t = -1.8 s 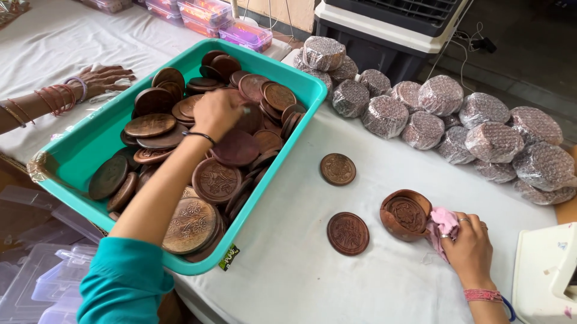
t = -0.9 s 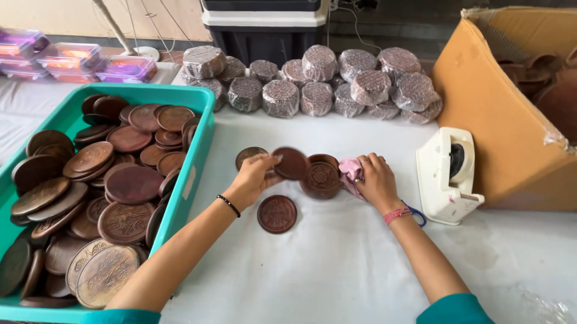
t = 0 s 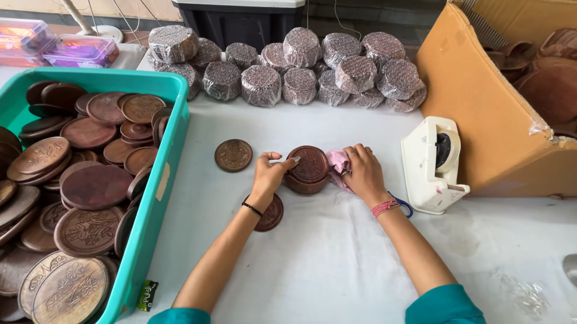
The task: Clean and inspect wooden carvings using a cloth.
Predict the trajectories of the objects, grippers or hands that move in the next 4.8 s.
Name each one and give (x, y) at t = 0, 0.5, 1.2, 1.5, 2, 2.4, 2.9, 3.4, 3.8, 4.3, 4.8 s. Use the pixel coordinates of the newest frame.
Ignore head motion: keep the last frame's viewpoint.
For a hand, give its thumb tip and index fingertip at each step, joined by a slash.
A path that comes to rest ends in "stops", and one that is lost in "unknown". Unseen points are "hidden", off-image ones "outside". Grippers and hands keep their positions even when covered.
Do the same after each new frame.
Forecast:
reddish wooden coaster: (307, 165) (308, 166) (308, 167) (308, 166) (307, 166) (308, 166) (308, 164) (261, 132) hidden hidden hidden
left hand: (295, 159)/(279, 155) (296, 161)/(278, 159) (296, 159)/(278, 158) (295, 158)/(277, 159) (294, 158)/(276, 159) (295, 158)/(276, 160) (296, 157)/(276, 159) (241, 119)/(229, 120) (96, 141)/(83, 131) (94, 40)/(79, 44) (148, 130)/(118, 128)

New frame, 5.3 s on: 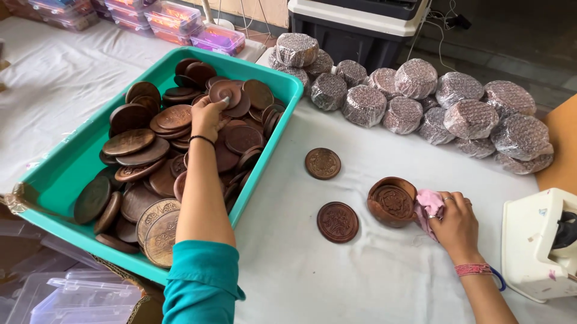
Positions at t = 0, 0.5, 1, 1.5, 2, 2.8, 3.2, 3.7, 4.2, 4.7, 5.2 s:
golden-brown carved wooden coaster: (258, 94) (258, 94) (258, 94) hidden hidden hidden (244, 98) (233, 108) (236, 136) stops
left hand: (226, 99)/(222, 97) (190, 84)/(196, 85) (250, 95)/(255, 80) (208, 82)/(211, 82) (226, 82)/(227, 75) (268, 106)/(252, 101) (246, 90)/(238, 78) (242, 86)/(231, 88) (255, 94)/(244, 91) (255, 76)/(260, 96) (233, 94)/(221, 93)

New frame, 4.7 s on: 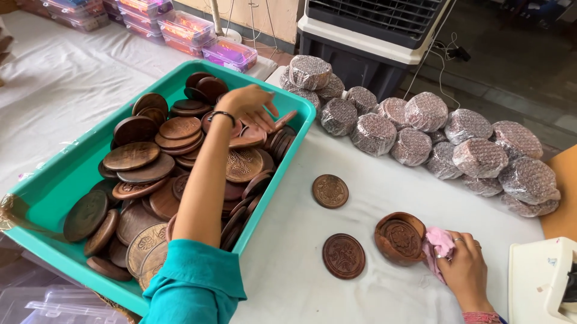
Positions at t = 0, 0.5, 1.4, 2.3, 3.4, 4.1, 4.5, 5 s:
pink cloth: (438, 245) (438, 246) (438, 248) (432, 236) (474, 234) (434, 233) (403, 217) (420, 231)
brown carved wooden coaster: hidden hidden hidden (402, 183) (431, 234) (407, 228) hidden hidden
left hand: (272, 95)/(275, 115) (246, 109)/(233, 107) (246, 115)/(240, 106) (408, 175)/(401, 165) (423, 226)/(426, 228) (400, 219)/(409, 209) (408, 177)/(443, 190) (418, 231)/(423, 219)
right hand: (439, 249)/(448, 234) (439, 250)/(447, 235) (440, 256)/(448, 237) (438, 244)/(446, 228) (449, 232)/(470, 209) (426, 240)/(444, 213) (406, 230)/(402, 216) (426, 238)/(431, 198)

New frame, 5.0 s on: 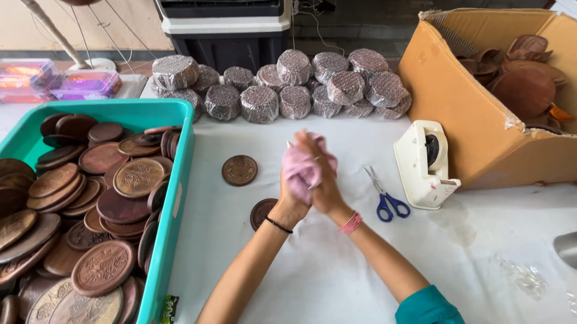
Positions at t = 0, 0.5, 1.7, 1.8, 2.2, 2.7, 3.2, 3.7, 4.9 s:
pink cloth: (304, 167) (308, 169) (317, 162) (308, 164) (321, 162) (316, 168) (359, 152) (342, 173) (345, 170)
brown carved wooden coaster: hidden hidden hidden (291, 156) (301, 166) (301, 169) (301, 172) (309, 177) (309, 177)
left hand: (305, 167)/(311, 156) (305, 157)/(313, 141) (293, 156)/(307, 149) (282, 146)/(301, 136) (289, 148)/(314, 145) (294, 142)/(313, 132) (288, 154)/(295, 148) (294, 161)/(294, 152) (251, 189)/(233, 150)
right hand: (308, 169)/(303, 136) (298, 176)/(297, 143) (304, 167)/(312, 138) (297, 174)/(296, 152) (303, 169)/(316, 129) (304, 184)/(304, 142) (364, 150)/(351, 138) (349, 171)/(335, 161) (351, 171)/(339, 160)

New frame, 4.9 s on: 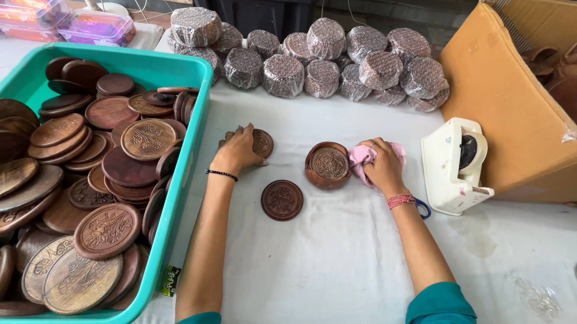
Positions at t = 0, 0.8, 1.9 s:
pink cloth: (364, 160) (334, 134) (342, 132)
brown carved wooden coaster: (257, 144) hidden (314, 137)
left hand: (262, 167)/(248, 123) (336, 167)/(328, 93) (337, 140)/(315, 110)
right hand: (370, 162)/(359, 148) (346, 151)/(340, 124) (344, 146)/(348, 112)

